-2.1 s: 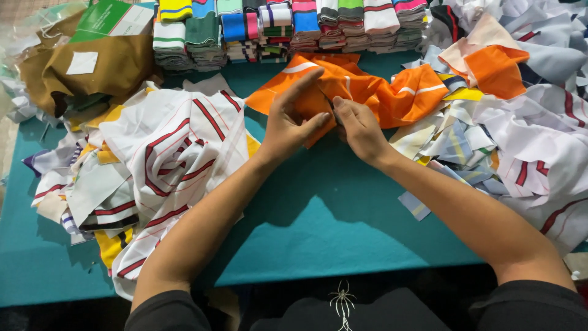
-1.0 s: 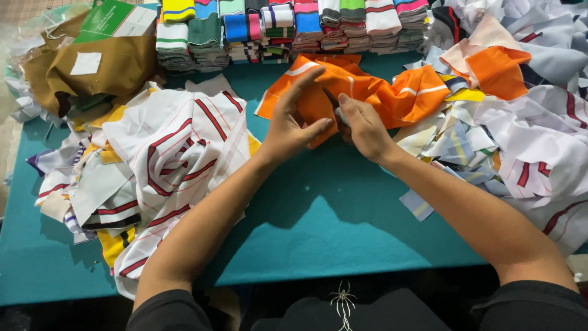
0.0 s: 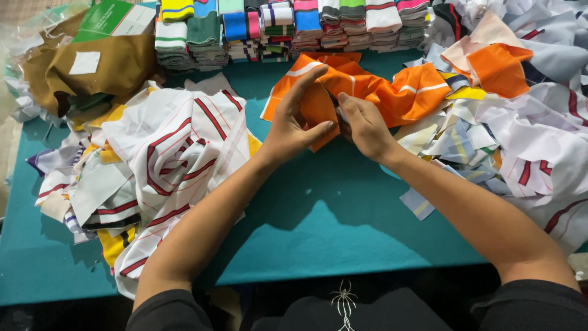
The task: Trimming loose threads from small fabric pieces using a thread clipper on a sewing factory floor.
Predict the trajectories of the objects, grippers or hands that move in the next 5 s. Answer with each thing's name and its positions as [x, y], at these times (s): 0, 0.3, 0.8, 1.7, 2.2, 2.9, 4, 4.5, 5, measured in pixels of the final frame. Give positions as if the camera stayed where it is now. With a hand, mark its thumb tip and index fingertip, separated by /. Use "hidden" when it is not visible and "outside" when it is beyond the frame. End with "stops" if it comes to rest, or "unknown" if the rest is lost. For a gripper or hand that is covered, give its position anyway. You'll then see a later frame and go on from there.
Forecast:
orange fabric with white stripes: [356, 86] [355, 86] [357, 87] [340, 68] [339, 77] [350, 73] [337, 87] [351, 86] [354, 86]
thread clipper: [339, 111] [340, 111] [336, 108] [403, 80] [345, 96] [392, 62] [365, 82] [337, 116] [334, 116]
left hand: [336, 120]/[322, 60] [334, 121]/[322, 60] [334, 123]/[324, 64] [293, 81]/[270, 41] [281, 96]/[274, 56] [288, 101]/[326, 79] [294, 104]/[314, 84] [308, 100]/[296, 64] [314, 105]/[310, 71]
right hand: [341, 88]/[348, 124] [341, 86]/[349, 123] [339, 91]/[345, 126] [392, 68]/[400, 60] [337, 99]/[351, 74] [380, 54]/[384, 49] [347, 84]/[367, 70] [334, 93]/[337, 133] [336, 94]/[335, 137]

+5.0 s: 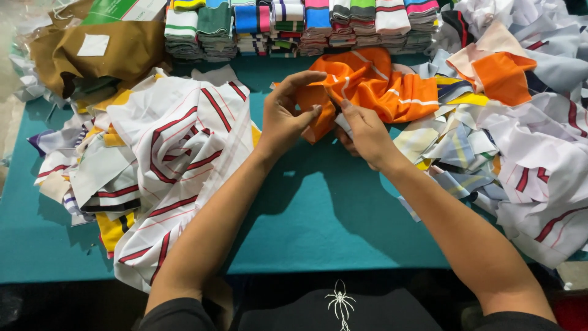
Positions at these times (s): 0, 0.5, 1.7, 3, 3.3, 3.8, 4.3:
orange fabric with white stripes: [362, 88] [363, 87] [366, 90] [356, 85] [383, 94] [368, 83] [338, 86]
thread clipper: [340, 117] [338, 112] [344, 114] [402, 84] [447, 60] [359, 99] [393, 81]
left hand: [320, 104]/[318, 71] [325, 107]/[320, 71] [332, 116]/[333, 81] [302, 101]/[314, 78] [345, 149]/[364, 134] [341, 124]/[333, 111] [290, 78]/[276, 91]
right hand: [343, 95]/[339, 138] [343, 94]/[337, 135] [348, 95]/[342, 129] [402, 93]/[407, 85] [446, 69]/[448, 54] [354, 101]/[362, 99] [375, 78]/[389, 64]

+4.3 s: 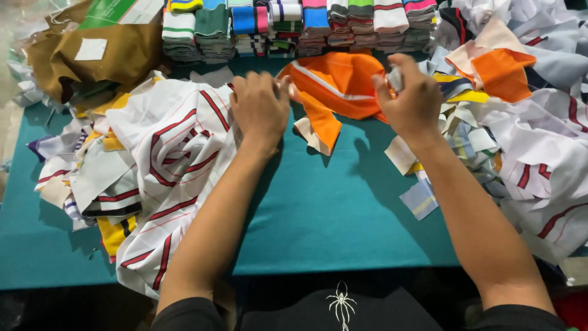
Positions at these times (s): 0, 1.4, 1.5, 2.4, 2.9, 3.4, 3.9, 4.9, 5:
orange fabric with white stripes: [338, 85] [338, 65] [347, 71] [366, 82] [367, 87] stops
thread clipper: [394, 78] [415, 79] [428, 88] [349, 109] [339, 116] [341, 112] [343, 112] [350, 111] [350, 112]
left hand: [290, 77]/[276, 90] [249, 67]/[242, 41] [265, 71]/[264, 51] [318, 99]/[304, 55] [323, 100]/[305, 52] [331, 105]/[321, 64] [334, 107]/[314, 58] [342, 117]/[322, 61] [343, 120]/[324, 62]
right hand: [375, 76]/[390, 62] [412, 68]/[414, 64] [418, 79]/[427, 71] [356, 87]/[349, 114] [341, 101]/[342, 128] [345, 98]/[345, 127] [347, 97]/[347, 130] [354, 93]/[353, 127] [353, 93]/[352, 127]

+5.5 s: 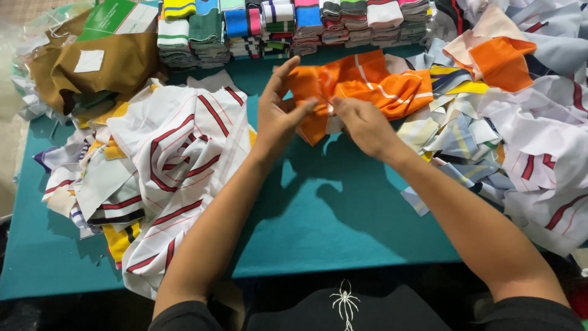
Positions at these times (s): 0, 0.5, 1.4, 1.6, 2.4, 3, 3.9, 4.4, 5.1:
orange fabric with white stripes: [358, 83] [366, 78] [372, 81] [373, 80] [359, 70] [364, 81] stops
thread clipper: [336, 112] [354, 108] [328, 99] [340, 93] [414, 57] [329, 117] [333, 106] [337, 105] [339, 108]
left hand: [316, 100]/[298, 60] [332, 107]/[334, 90] [325, 106]/[328, 103] [320, 98]/[326, 93] [296, 97]/[306, 70] [307, 94]/[305, 68] [322, 104]/[314, 70] [329, 110]/[317, 68] [332, 114]/[314, 65]
right hand: [334, 99]/[343, 125] [355, 94]/[346, 112] [328, 109]/[324, 95] [338, 102]/[337, 99] [393, 59]/[418, 43] [328, 105]/[326, 126] [335, 95]/[338, 122] [337, 92]/[330, 118] [339, 94]/[327, 119]

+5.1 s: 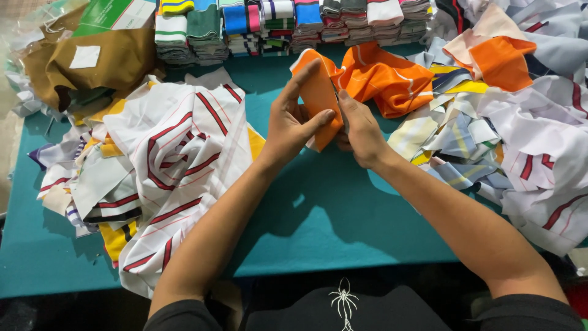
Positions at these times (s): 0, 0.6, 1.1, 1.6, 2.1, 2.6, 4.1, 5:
orange fabric with white stripes: [369, 80] [369, 80] [372, 80] [368, 77] [355, 73] [373, 78] stops
thread clipper: [341, 107] [344, 111] [348, 107] [344, 99] [399, 56] [332, 85] [331, 102] [332, 100]
left hand: [334, 112]/[315, 62] [335, 116]/[318, 65] [339, 119]/[325, 62] [305, 88]/[304, 67] [291, 80]/[300, 55] [288, 81]/[304, 59] [321, 96]/[320, 67] [325, 101]/[323, 69]
right hand: [340, 92]/[328, 117] [345, 93]/[335, 121] [347, 81]/[343, 121] [335, 97]/[349, 115] [383, 59]/[404, 43] [334, 85]/[335, 108] [334, 90]/[337, 120] [335, 88]/[335, 119]

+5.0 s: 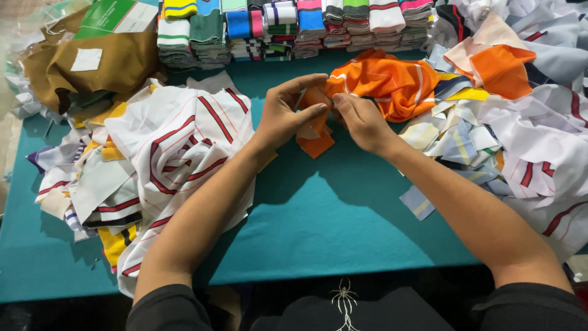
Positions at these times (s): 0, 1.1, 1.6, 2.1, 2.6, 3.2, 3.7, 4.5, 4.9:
thread clipper: [334, 105] [332, 104] [331, 103] [330, 103] [331, 105] [330, 106] [331, 109] [340, 103] [347, 106]
left hand: [327, 105]/[325, 74] [330, 113]/[329, 78] [332, 115]/[331, 79] [329, 116]/[325, 67] [320, 99]/[327, 81] [320, 102]/[321, 76] [327, 116]/[331, 87] [320, 107]/[328, 93] [311, 85]/[320, 65]
right hand: [337, 93]/[336, 123] [336, 94]/[337, 121] [335, 93]/[341, 123] [334, 96]/[339, 124] [331, 96]/[337, 126] [332, 93]/[335, 124] [333, 96]/[337, 126] [342, 88]/[340, 120] [320, 125]/[324, 111]

